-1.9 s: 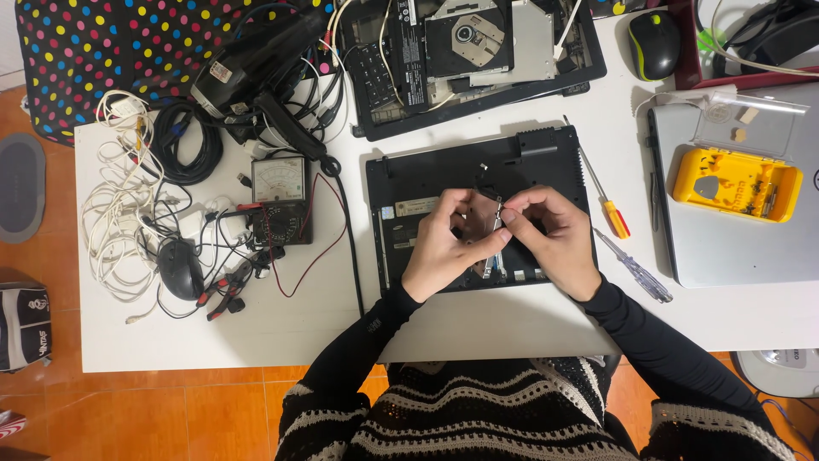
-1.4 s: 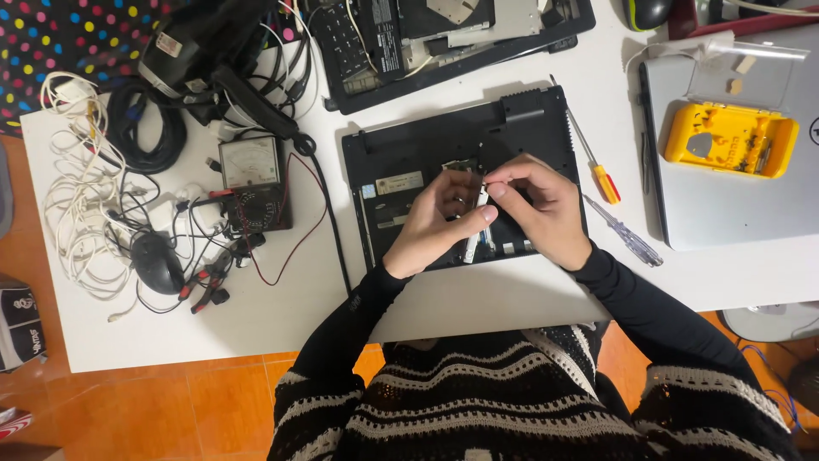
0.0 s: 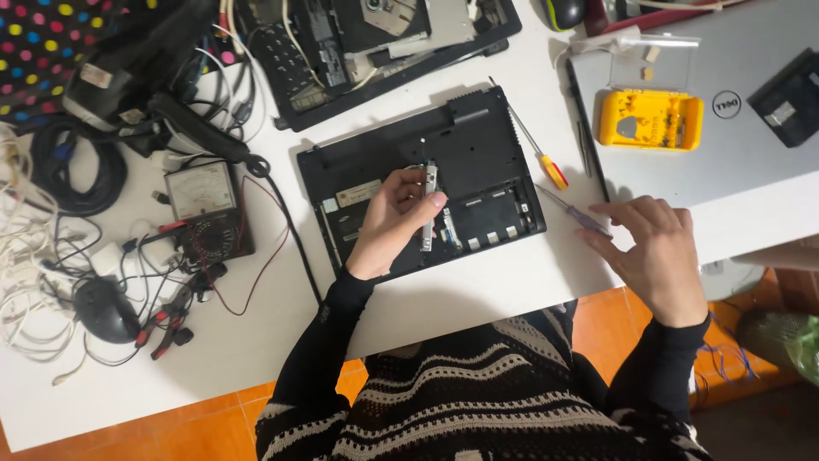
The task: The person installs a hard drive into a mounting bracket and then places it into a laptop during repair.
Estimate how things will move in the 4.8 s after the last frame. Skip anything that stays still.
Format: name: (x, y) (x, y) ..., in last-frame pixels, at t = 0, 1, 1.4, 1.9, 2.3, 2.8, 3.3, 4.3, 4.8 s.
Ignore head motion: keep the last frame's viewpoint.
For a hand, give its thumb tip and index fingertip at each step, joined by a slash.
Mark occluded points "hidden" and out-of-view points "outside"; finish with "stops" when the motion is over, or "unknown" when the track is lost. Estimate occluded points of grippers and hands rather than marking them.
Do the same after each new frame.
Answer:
screwdriver with yellow and red handle: (535, 147) (702, 111) (487, 166) (468, 137) (462, 130) (454, 130) (434, 174) (442, 164) (441, 165)
right hand: (585, 235)/(596, 212) (738, 106)/(718, 95) (591, 110)/(581, 57) (508, 119)/(524, 65) (490, 124)/(503, 68) (474, 120)/(486, 75) (427, 194)/(426, 148) (440, 163)/(444, 138) (433, 175)/(439, 143)

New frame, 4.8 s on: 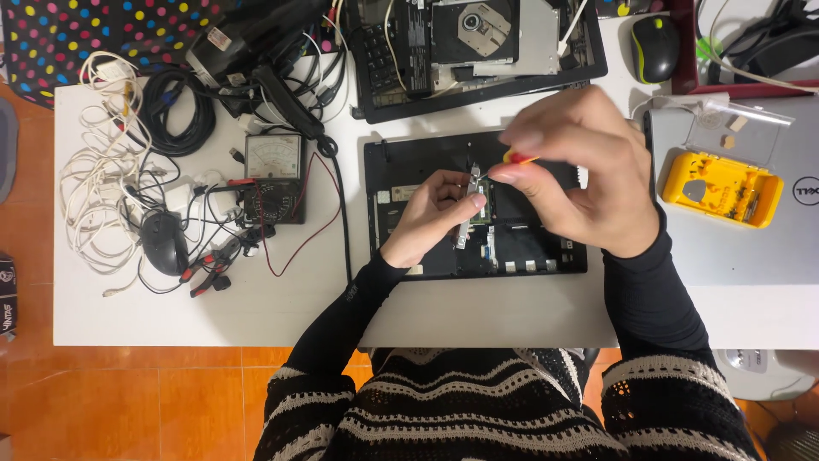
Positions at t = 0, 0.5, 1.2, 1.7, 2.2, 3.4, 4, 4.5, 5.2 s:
hard drive in silver metal mounting bracket: (470, 205) (467, 208) (467, 206) (466, 206) (466, 206) (463, 206) (468, 210) (448, 187) (464, 201)
screwdriver with yellow and red handle: (511, 158) (504, 158) (506, 156) (511, 147) (510, 148) (524, 137) (523, 139) (560, 143) (500, 195)
left hand: (479, 198)/(473, 184) (477, 199)/(470, 186) (477, 200)/(470, 187) (477, 199)/(469, 187) (477, 199)/(469, 187) (474, 198)/(468, 180) (482, 203)/(479, 192) (450, 175)/(462, 165) (472, 195)/(473, 175)
right hand: (500, 166)/(514, 136) (487, 170)/(502, 135) (496, 156)/(507, 128) (501, 155)/(513, 114) (511, 144)/(505, 114) (539, 130)/(531, 98) (522, 135)/(531, 102) (499, 191)/(540, 92) (456, 253)/(471, 155)

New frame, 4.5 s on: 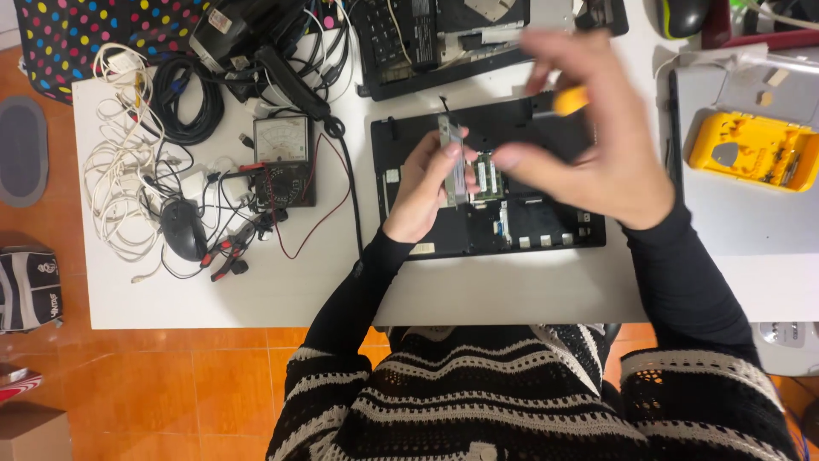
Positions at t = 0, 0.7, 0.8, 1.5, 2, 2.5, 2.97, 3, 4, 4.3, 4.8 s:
hard drive in silver metal mounting bracket: (453, 160) (470, 174) (471, 176) (472, 184) (468, 181) (472, 182) (478, 181) (478, 181) (477, 182) (477, 180) (471, 175)
screwdriver with yellow and red handle: (569, 101) (507, 165) (507, 167) (507, 169) (509, 178) (510, 176) stops
left hand: (454, 148)/(467, 137) (478, 167)/(479, 146) (479, 169)/(480, 148) (481, 178)/(480, 154) (474, 175)/(477, 157) (478, 177)/(482, 163) (481, 199)/(488, 169) (483, 202)/(489, 174) (485, 198)/(493, 185) (485, 197)/(494, 179) (480, 190)/(486, 172)
right hand: (504, 159)/(545, 44) (464, 229)/(475, 123) (465, 229)/(475, 124) (465, 235)/(477, 131) (463, 238)/(464, 173) (461, 237)/(464, 164) (467, 232)/(470, 158) (467, 231)/(471, 158) (468, 234)/(469, 161) (466, 234)/(468, 156) (464, 231)/(475, 144)

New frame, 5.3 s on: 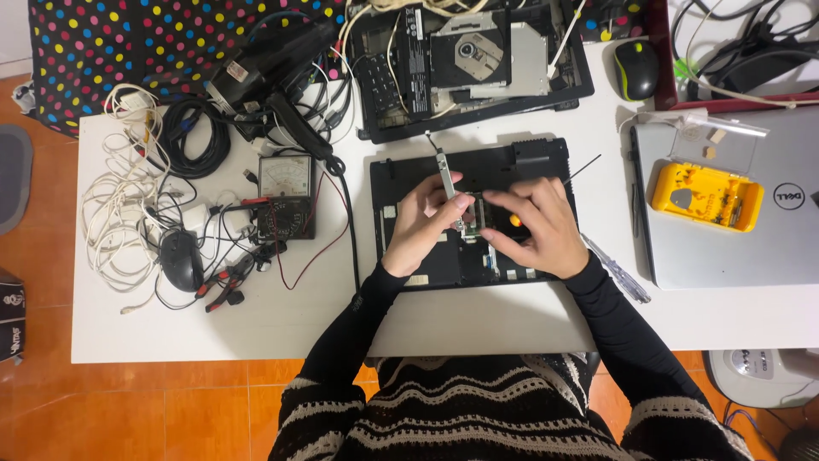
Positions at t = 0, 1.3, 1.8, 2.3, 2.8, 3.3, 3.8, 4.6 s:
hard drive in silver metal mounting bracket: (450, 191) (446, 194) (447, 190) (441, 182) (435, 178) (433, 177) (433, 177) (438, 160)
screwdriver with yellow and red handle: (537, 204) (549, 207) (552, 203) (549, 205) (550, 204) (548, 205) (552, 205) (641, 199)
left hand: (461, 200)/(460, 178) (455, 207)/(462, 177) (455, 202)/(462, 173) (452, 194)/(459, 170) (445, 186)/(450, 166) (443, 183)/(450, 165) (444, 183)/(450, 164) (450, 167)/(456, 149)
right hand: (483, 236)/(492, 196) (496, 225)/(509, 230) (499, 221)/(513, 225) (496, 221)/(510, 225) (498, 221)/(513, 226) (498, 222)/(513, 227) (502, 222)/(514, 225) (644, 218)/(654, 211)

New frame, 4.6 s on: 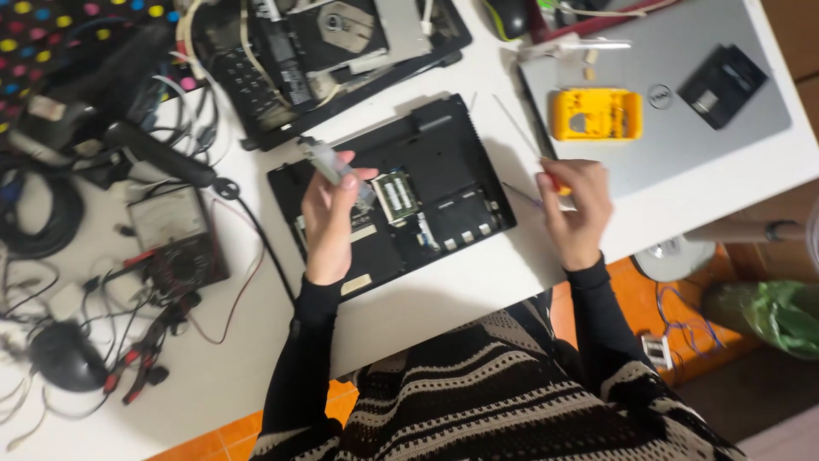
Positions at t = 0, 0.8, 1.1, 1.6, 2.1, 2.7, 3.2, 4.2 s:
hard drive in silver metal mounting bracket: (337, 173) (344, 159) (342, 160) (337, 169) (357, 170) (357, 173) (370, 177) (356, 180)
screwdriver with yellow and red handle: (539, 156) (509, 141) stops
left hand: (351, 177)/(352, 155) (351, 168)/(353, 144) (350, 168)/(352, 146) (355, 175)/(354, 153) (374, 182)/(371, 161) (375, 182)/(368, 172) (383, 184)/(375, 176) (360, 178)/(378, 174)
right hand: (546, 174)/(553, 166) (585, 140)/(590, 130) (651, 86)/(650, 85) (611, 101)/(620, 100) (625, 117)/(639, 118) (586, 112)/(596, 113) (407, 204)/(406, 194) (401, 231)/(398, 222)

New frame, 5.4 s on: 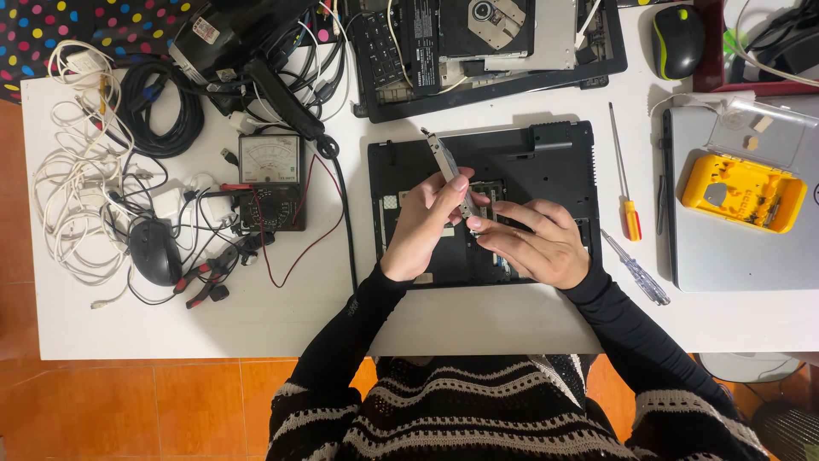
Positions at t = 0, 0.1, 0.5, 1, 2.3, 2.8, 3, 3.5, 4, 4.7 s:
hard drive in silver metal mounting bracket: (453, 181) (450, 179) (469, 190) (481, 193) (480, 197) (482, 201) (484, 202) (483, 200) (485, 202) (487, 205)
left hand: (458, 179)/(473, 176) (460, 182)/(472, 176) (484, 198)/(472, 182) (492, 206)/(483, 195) (490, 208)/(488, 205) (491, 212)/(489, 206) (491, 214)/(489, 206) (490, 210)/(484, 204) (490, 212)/(488, 209) (491, 214)/(490, 211)
right hand: (485, 241)/(487, 234) (489, 238)/(490, 230) (507, 222)/(514, 220) (495, 230)/(501, 220) (485, 248)/(494, 232) (490, 247)/(496, 234) (491, 248)/(498, 231) (491, 244)/(497, 229) (490, 247)/(498, 231) (490, 251)/(496, 231)

